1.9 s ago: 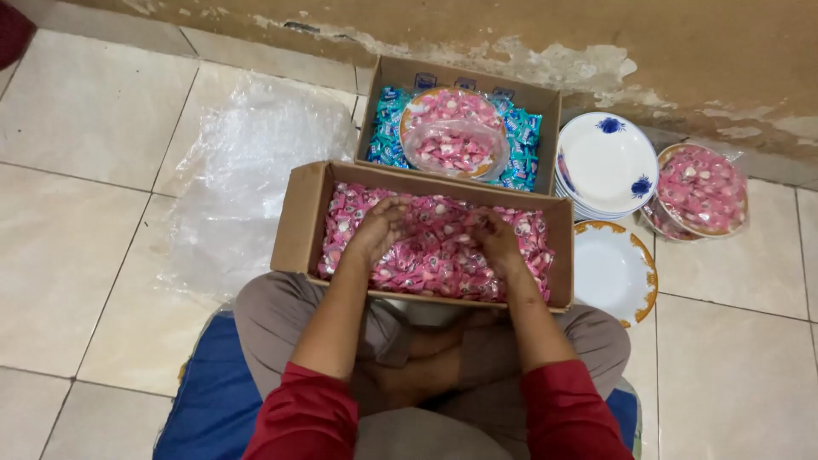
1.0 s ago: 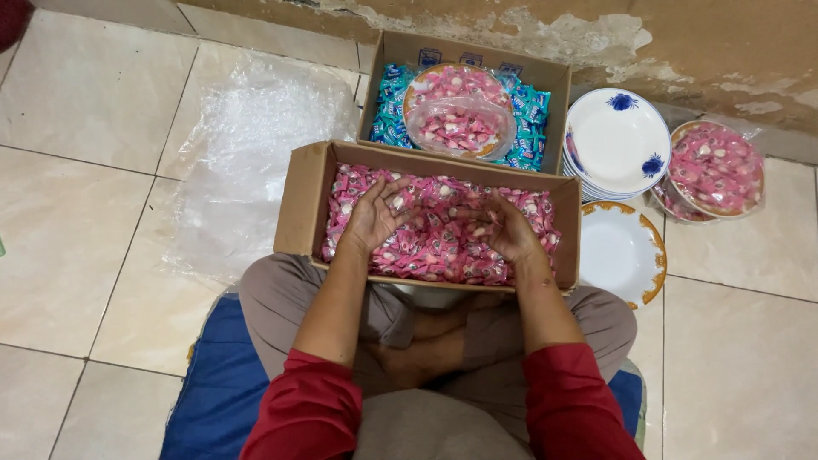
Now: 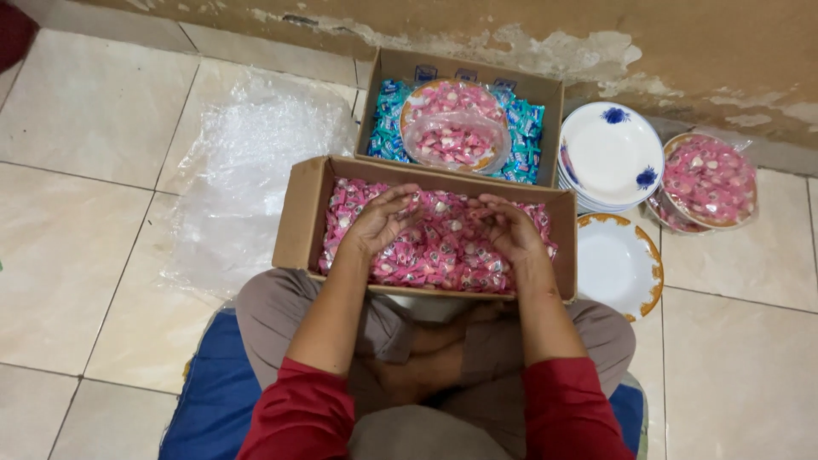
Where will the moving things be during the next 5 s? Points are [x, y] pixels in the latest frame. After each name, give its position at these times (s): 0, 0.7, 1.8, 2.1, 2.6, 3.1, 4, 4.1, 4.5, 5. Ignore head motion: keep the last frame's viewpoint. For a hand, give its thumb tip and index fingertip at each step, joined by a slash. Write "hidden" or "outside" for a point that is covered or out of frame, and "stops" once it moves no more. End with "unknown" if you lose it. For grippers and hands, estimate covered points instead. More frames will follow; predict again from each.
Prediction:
handful of pink candies: hidden [442, 224] [447, 219] [462, 155] hidden hidden hidden hidden hidden hidden
handful of pink candies: hidden hidden hidden hidden [438, 228] [438, 223] [461, 140] [456, 139] hidden hidden
left hand: [411, 201]/[415, 186] [433, 233]/[437, 209] [405, 204]/[410, 192] [439, 145]/[439, 135] [423, 239]/[429, 212] [400, 202]/[403, 201] [445, 130]/[447, 115] [437, 128]/[445, 117] [417, 153]/[426, 127] [429, 232]/[436, 210]
right hand: [493, 206]/[482, 195] [456, 231]/[455, 211] [501, 201]/[487, 197] [501, 137]/[486, 138] [447, 246]/[448, 221] [472, 217]/[476, 219] [480, 137]/[482, 134] [475, 135]/[477, 127] [431, 138]/[429, 138] [448, 242]/[446, 216]

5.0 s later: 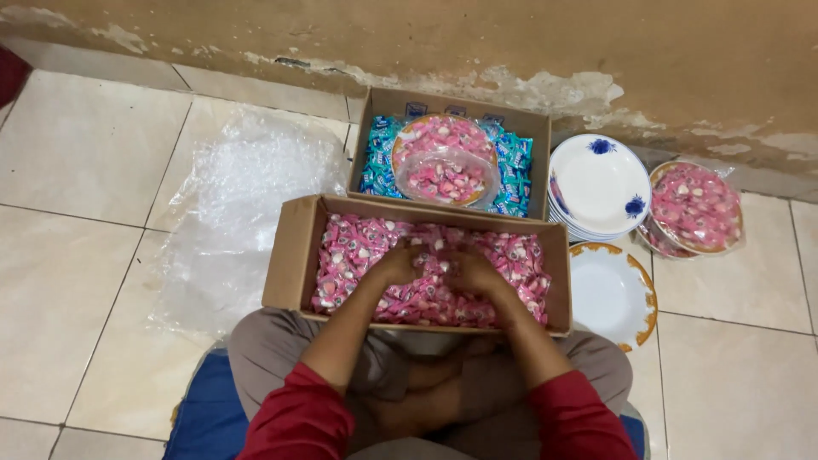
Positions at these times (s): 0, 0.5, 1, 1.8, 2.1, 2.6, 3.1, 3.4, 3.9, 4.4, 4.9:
handful of pink candies: [433, 261] [433, 261] [432, 262] [457, 191] hidden hidden hidden hidden hidden hidden hidden
handful of pink candies: hidden hidden hidden hidden hidden [436, 252] [433, 255] [432, 257] [431, 258] [435, 179] hidden
left hand: [423, 272]/[430, 249] [392, 236]/[406, 233] [387, 239]/[403, 237] [428, 184]/[433, 172] [426, 217]/[427, 213] [399, 230]/[408, 224] [390, 232]/[402, 224] [393, 237]/[405, 225] [408, 256]/[411, 235] [416, 180]/[419, 171] [403, 187]/[409, 168]
right hand: [443, 282]/[439, 255] [476, 248]/[467, 239] [480, 244]/[465, 236] [490, 174]/[478, 180] [458, 219]/[466, 216] [465, 248]/[471, 246] [482, 231]/[467, 230] [479, 239]/[460, 229] [468, 262]/[458, 235] [449, 182]/[442, 170] [426, 183]/[424, 185]

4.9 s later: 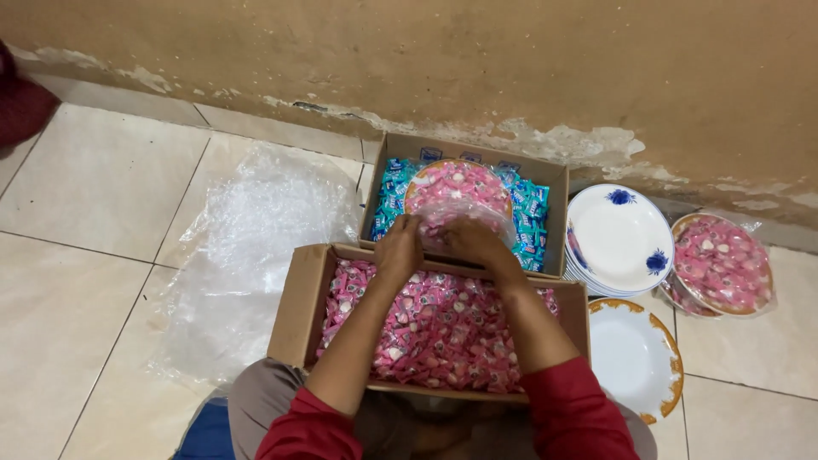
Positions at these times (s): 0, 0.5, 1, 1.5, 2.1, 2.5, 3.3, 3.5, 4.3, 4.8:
gold-rimmed plate of pink candies in a clear bag: [458, 204] [457, 208] [458, 212] [456, 262] [446, 298] [463, 300] [454, 301] [445, 309] [448, 301] [457, 278]
left hand: [415, 241]/[423, 222] [403, 220]/[412, 213] [409, 208]/[411, 212] [392, 252]/[394, 249] [382, 258]/[394, 254] [392, 259]/[408, 257] [392, 259]/[407, 261] [386, 256]/[406, 263] [382, 254]/[394, 252] [392, 269]/[387, 259]
right hand: [440, 238]/[438, 237] [512, 228]/[493, 227] [505, 225]/[505, 238] [536, 275]/[526, 274] [548, 413]/[544, 409] [422, 458]/[412, 438] [397, 451]/[405, 453] outside outside [547, 345]/[512, 322]

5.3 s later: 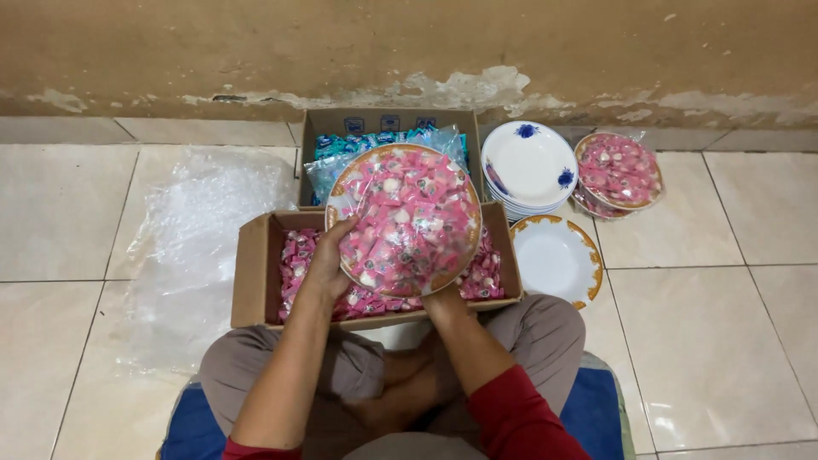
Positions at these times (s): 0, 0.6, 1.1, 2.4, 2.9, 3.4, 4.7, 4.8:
gold-rimmed plate of pink candies in a clear bag: [404, 220] [408, 210] [421, 216] [635, 159] stops
left hand: [358, 218]/[368, 219] [365, 222]/[374, 218] [377, 214]/[389, 214] [354, 250]/[353, 240] [369, 233]/[365, 229] [361, 240]/[358, 230] [257, 246]/[236, 231] [243, 255]/[247, 250]
right hand: [516, 229]/[481, 214] [483, 208]/[449, 207] [476, 228]/[451, 217] [660, 170]/[655, 163] [645, 182]/[652, 178] [586, 243]/[608, 243] [489, 212]/[498, 202] [492, 216]/[502, 204]

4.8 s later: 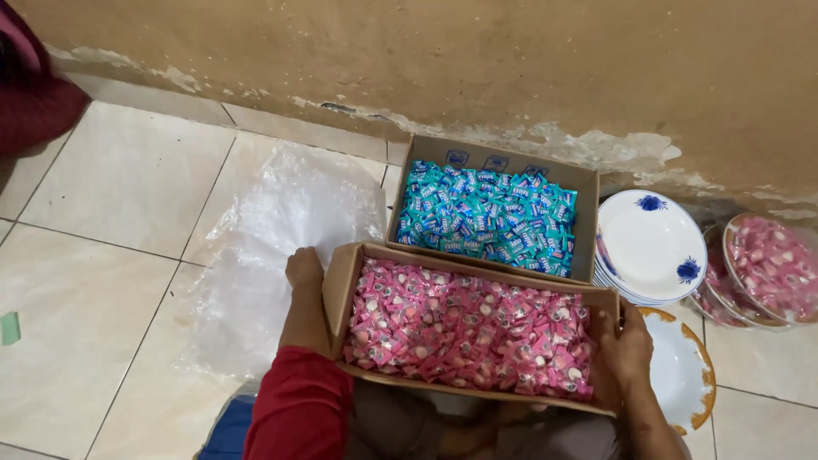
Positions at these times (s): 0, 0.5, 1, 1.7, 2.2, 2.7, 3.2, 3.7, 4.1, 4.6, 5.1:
clear plastic bag: [302, 227] [355, 157] [519, 247] [514, 268] [525, 284] [526, 289] [514, 290] [514, 281] [514, 275] [510, 267] [518, 281]
left hand: [310, 267]/[314, 261] [323, 176]/[334, 173] [479, 240]/[483, 251] [503, 362]/[489, 320] [485, 352]/[479, 315] [466, 320]/[462, 307] [444, 288]/[449, 284] [453, 302]/[462, 269] [441, 285]/[443, 293] [446, 270]/[446, 267] [454, 251]/[453, 261]
right hand: [605, 313]/[616, 297] [600, 317]/[617, 299] [629, 248]/[629, 235] [590, 334]/[598, 333] [590, 349]/[588, 329] [587, 319]/[592, 320] [572, 313]/[564, 310] [579, 293]/[575, 298] [583, 309]/[598, 308] [577, 298]/[578, 278] [623, 274]/[595, 271]

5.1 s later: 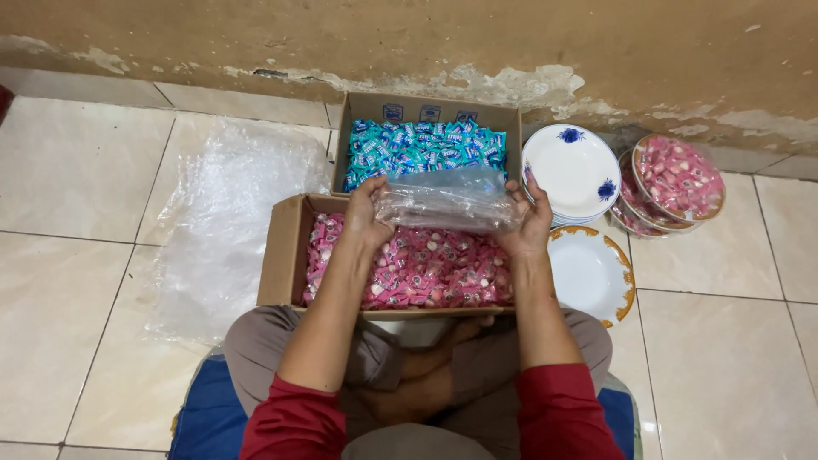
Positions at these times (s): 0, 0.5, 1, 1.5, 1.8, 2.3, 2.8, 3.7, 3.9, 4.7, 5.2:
clear plastic bag: [445, 198] [445, 186] [441, 182] [442, 185] [443, 188] [437, 189] [439, 186] [438, 181] [436, 171] [430, 175] [431, 185]
white plate with gold rim: [585, 277] [585, 277] [585, 277] [585, 277] [586, 276] [612, 274] [524, 275] [449, 179] [442, 160] [429, 167] [432, 173]
left hand: [384, 178]/[385, 187] [387, 204]/[390, 208] [385, 213]/[416, 163] [397, 200]/[412, 164] [394, 197]/[411, 171] [389, 200]/[402, 175] [394, 204]/[388, 168] [394, 206]/[391, 194] [407, 216]/[405, 196] [389, 190]/[385, 185] [399, 204]/[395, 192]
right hand: [533, 180]/[511, 182] [513, 209]/[524, 206] [485, 204]/[478, 170] [596, 220]/[591, 206] [611, 300]/[635, 295] [663, 287]/[679, 291] [568, 248]/[569, 227] [495, 190]/[509, 183] [462, 184]/[498, 180] [484, 175]/[490, 172] [479, 202]/[483, 192]

